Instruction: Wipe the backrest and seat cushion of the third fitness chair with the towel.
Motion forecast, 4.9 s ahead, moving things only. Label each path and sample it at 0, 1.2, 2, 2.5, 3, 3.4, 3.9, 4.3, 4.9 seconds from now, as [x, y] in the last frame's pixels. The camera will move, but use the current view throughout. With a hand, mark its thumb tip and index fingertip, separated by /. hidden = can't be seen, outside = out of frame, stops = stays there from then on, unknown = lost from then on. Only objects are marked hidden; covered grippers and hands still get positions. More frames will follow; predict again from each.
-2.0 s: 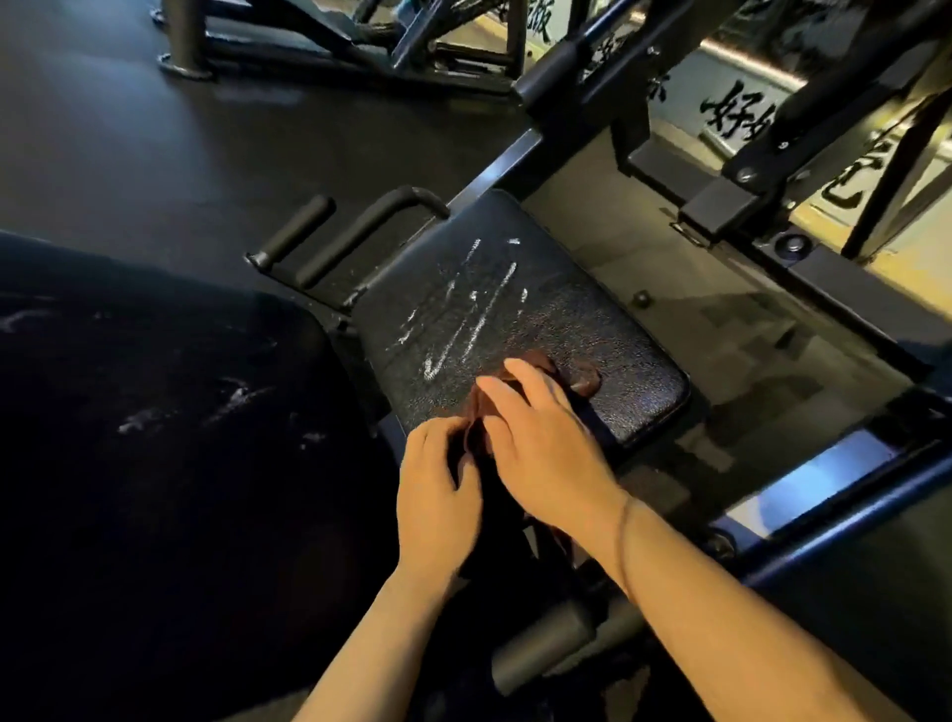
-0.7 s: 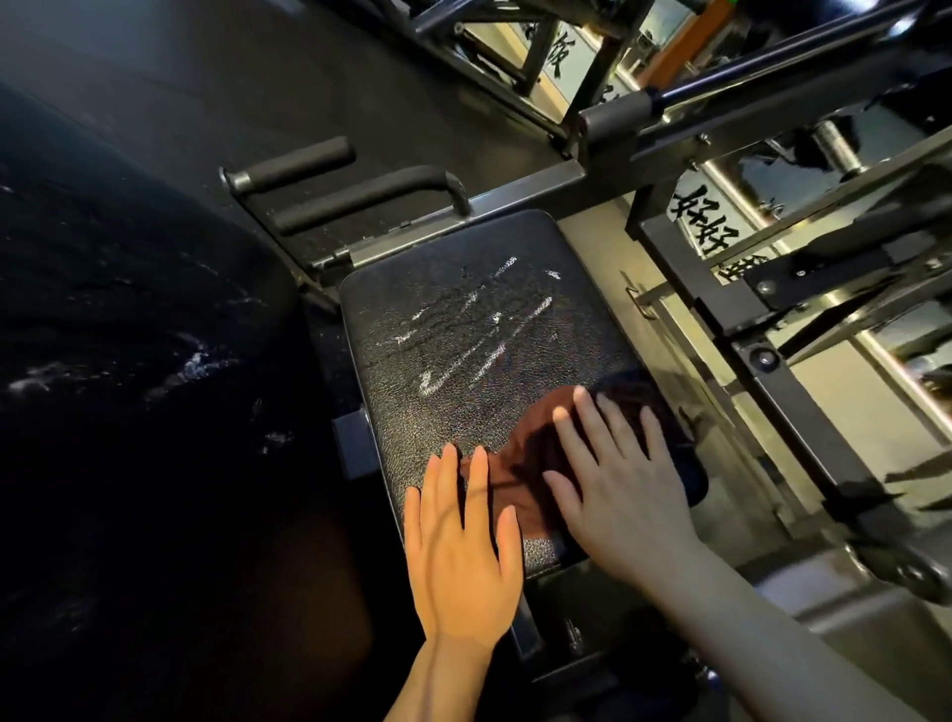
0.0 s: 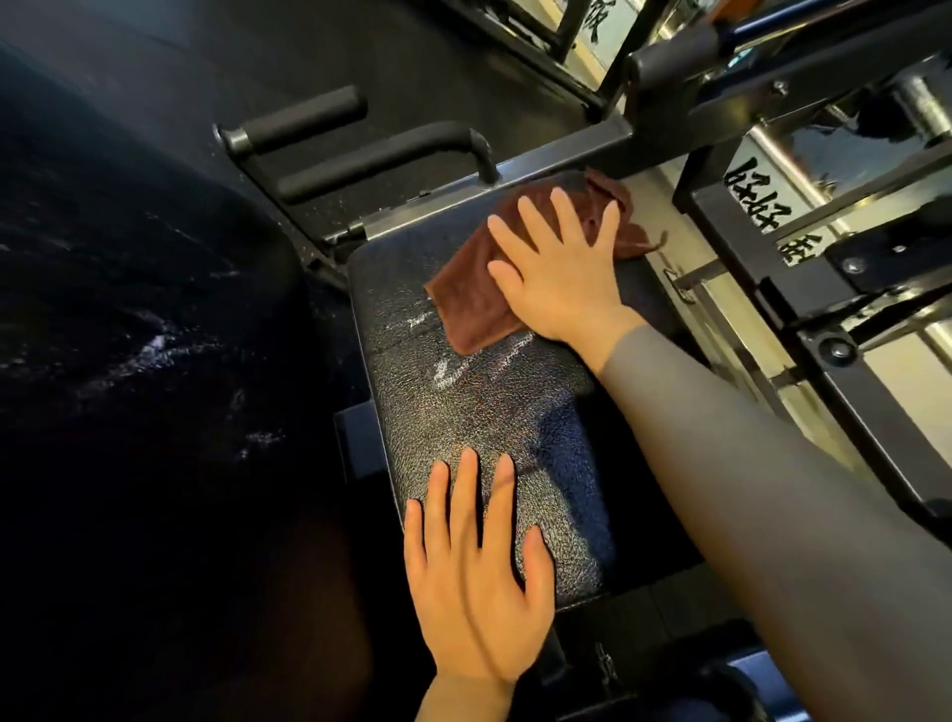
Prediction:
brown towel: [533, 259] [505, 353] [485, 273] [438, 335] [570, 253] [605, 384] [558, 274] [591, 416] [558, 233]
left hand: [527, 524]/[499, 456] [517, 543]/[501, 478] [519, 551]/[506, 475] [515, 553]/[506, 478] [512, 554]/[502, 477] [508, 549]/[498, 474] stops
right hand: [496, 261]/[496, 214] [460, 374]/[468, 303] [417, 277]/[416, 228] [355, 344]/[349, 292] [517, 232]/[528, 189] [543, 363]/[554, 309] [503, 256]/[526, 195] [539, 419]/[556, 352] [511, 223]/[532, 178]

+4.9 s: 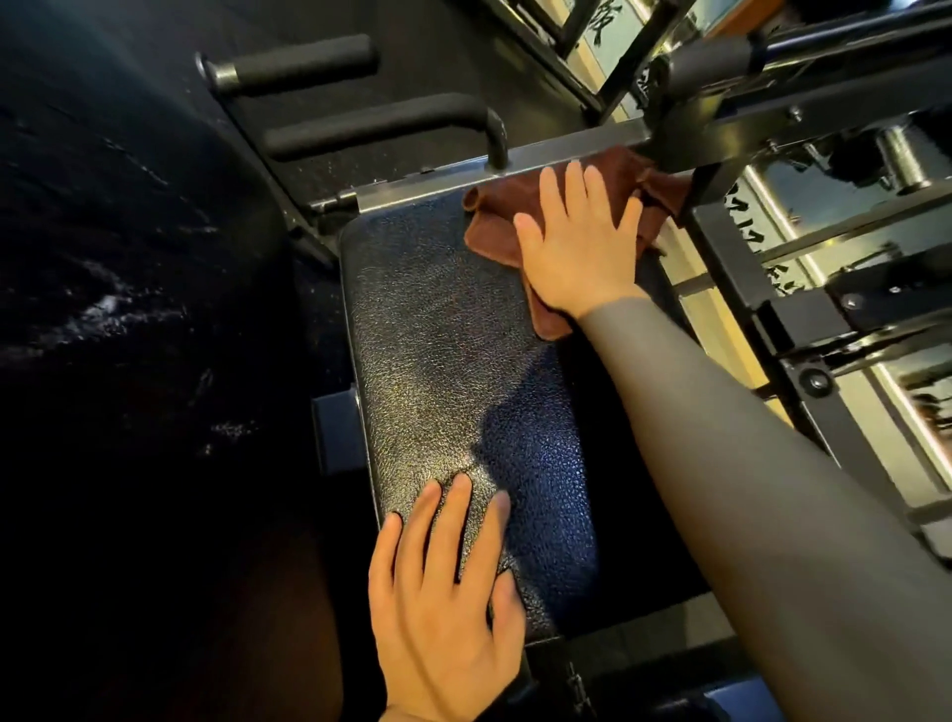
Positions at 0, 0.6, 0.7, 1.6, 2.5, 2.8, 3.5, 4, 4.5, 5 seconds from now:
brown towel: [573, 231] [504, 305] [478, 278] [633, 445] [597, 503] [592, 527] hidden [187, 516] [179, 535] hidden
left hand: [497, 562]/[494, 485] [496, 567]/[493, 490] [498, 568]/[497, 488] [498, 561]/[493, 493] [510, 652]/[529, 617] [508, 525]/[509, 470] unknown
right hand: [525, 214]/[551, 168] [409, 324]/[454, 248] [381, 275]/[439, 209] [579, 436]/[612, 360] [531, 523]/[535, 451] [586, 461]/[551, 441] unknown

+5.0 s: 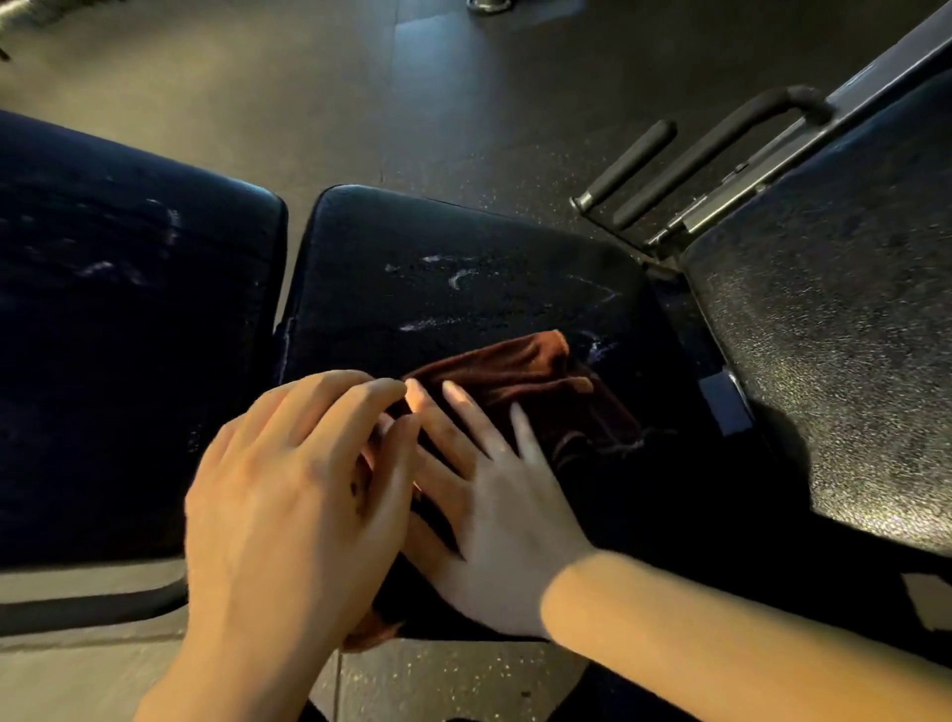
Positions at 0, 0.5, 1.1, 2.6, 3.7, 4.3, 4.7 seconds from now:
brown towel: [491, 447] [434, 470] hidden hidden hidden outside hidden
left hand: [397, 421]/[399, 395] [85, 454]/[173, 454] unknown
right hand: [379, 506]/[369, 405] [387, 501]/[397, 467] unknown

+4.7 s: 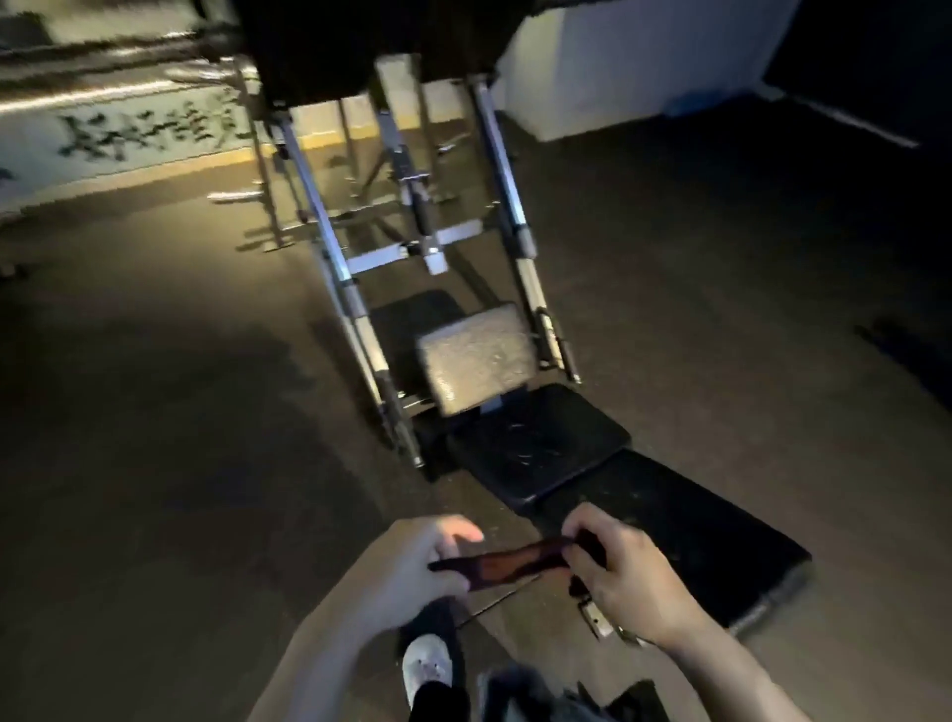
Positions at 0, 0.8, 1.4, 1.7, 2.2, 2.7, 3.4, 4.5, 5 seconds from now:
brown towel: [509, 566] [792, 603] [736, 592] [730, 587] [717, 589] [717, 582] [710, 582] [658, 586] [677, 593]
left hand: [469, 579]/[487, 544] [728, 551]/[747, 560] [690, 585]/[704, 561] [710, 586]/[711, 564] [702, 590]/[708, 572] [699, 591]/[709, 576] [701, 595]/[726, 581] [644, 622]/[671, 587] [654, 636]/[708, 609]
right hand: [567, 551]/[571, 553] [841, 672]/[838, 661] [774, 616]/[796, 620] [746, 592]/[792, 607] [736, 590]/[791, 610] [741, 591]/[792, 608] [756, 577]/[802, 585] [679, 610]/[693, 607] [705, 628]/[720, 626]

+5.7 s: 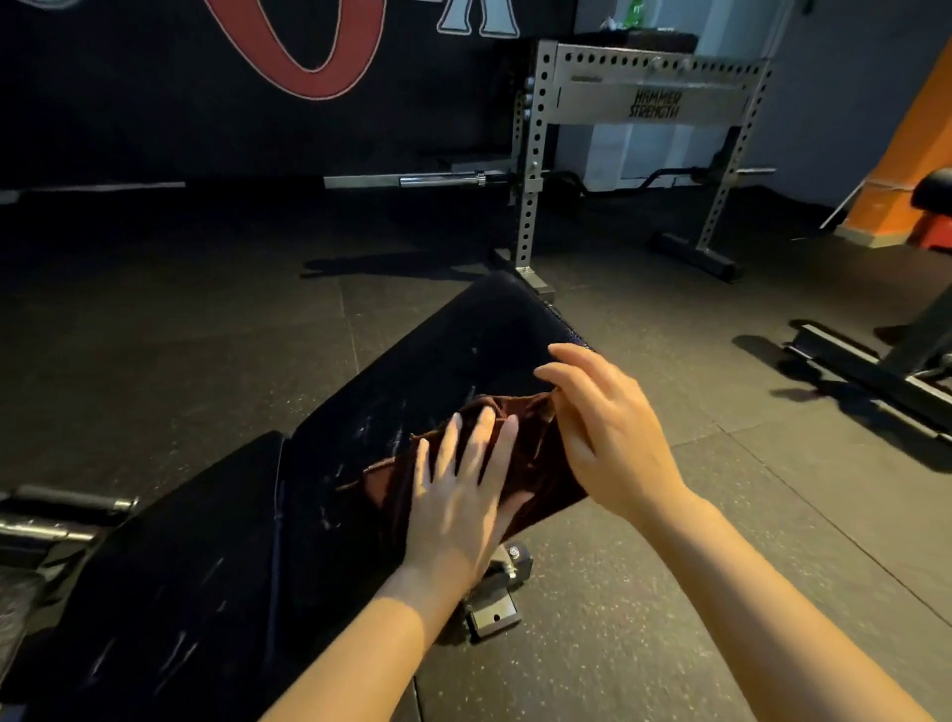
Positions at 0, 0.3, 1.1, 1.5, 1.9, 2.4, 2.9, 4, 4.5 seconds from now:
brown towel: [469, 469] [494, 423] [463, 428] [454, 348] [452, 393] [519, 381] [538, 385] [375, 508] [424, 486]
left hand: [528, 501]/[501, 419] [565, 407]/[534, 341] [518, 442]/[517, 389] [487, 318]/[485, 290] [477, 384]/[471, 345] [592, 401]/[589, 332] [628, 397]/[633, 370] [395, 530]/[379, 501] [491, 491]/[469, 420]
right hand: [560, 399]/[540, 373] [581, 325]/[573, 306] [579, 332]/[562, 318] [577, 324]/[562, 307] [580, 323]/[563, 310] [618, 282]/[583, 266] [704, 340]/[666, 327] [485, 374]/[490, 365] [522, 331]/[515, 339]

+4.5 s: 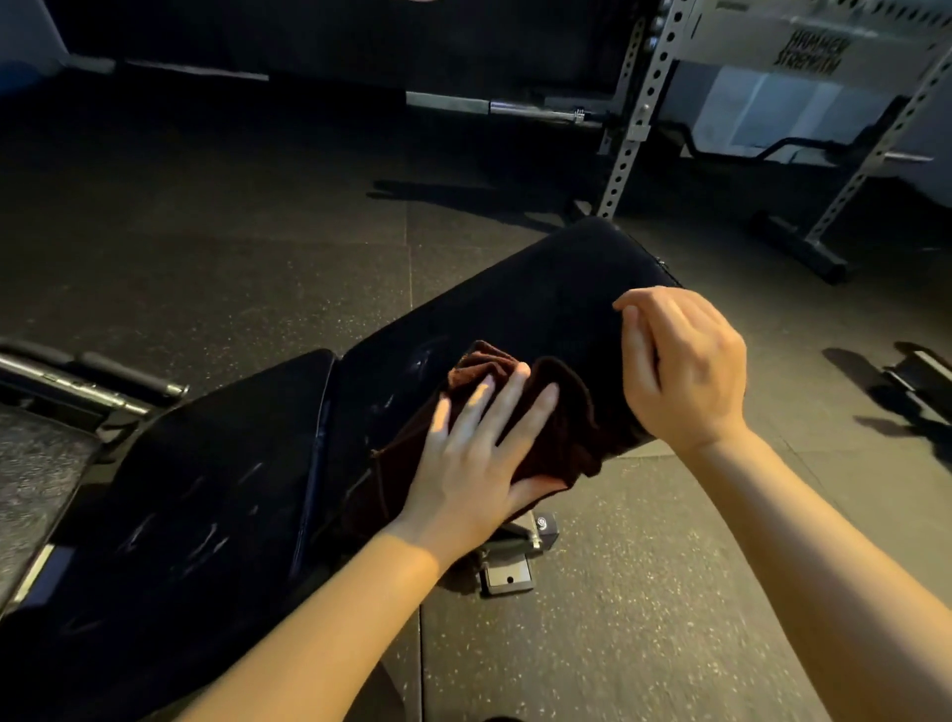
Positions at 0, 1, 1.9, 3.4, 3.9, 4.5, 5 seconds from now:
brown towel: [479, 454] [429, 352] [434, 424] [449, 333] [470, 385] [443, 405] [610, 374]
left hand: [555, 478]/[543, 391] [469, 302]/[439, 295] [467, 384]/[461, 351] [480, 303]/[472, 277] [544, 360]/[534, 305] [488, 375]/[475, 331] [709, 372]/[718, 307]
right hand: [644, 301]/[626, 308] [619, 311]/[611, 327] [547, 352]/[567, 364] [564, 359]/[563, 336] [556, 356]/[563, 316] [562, 356]/[578, 312] [828, 307]/[805, 251]

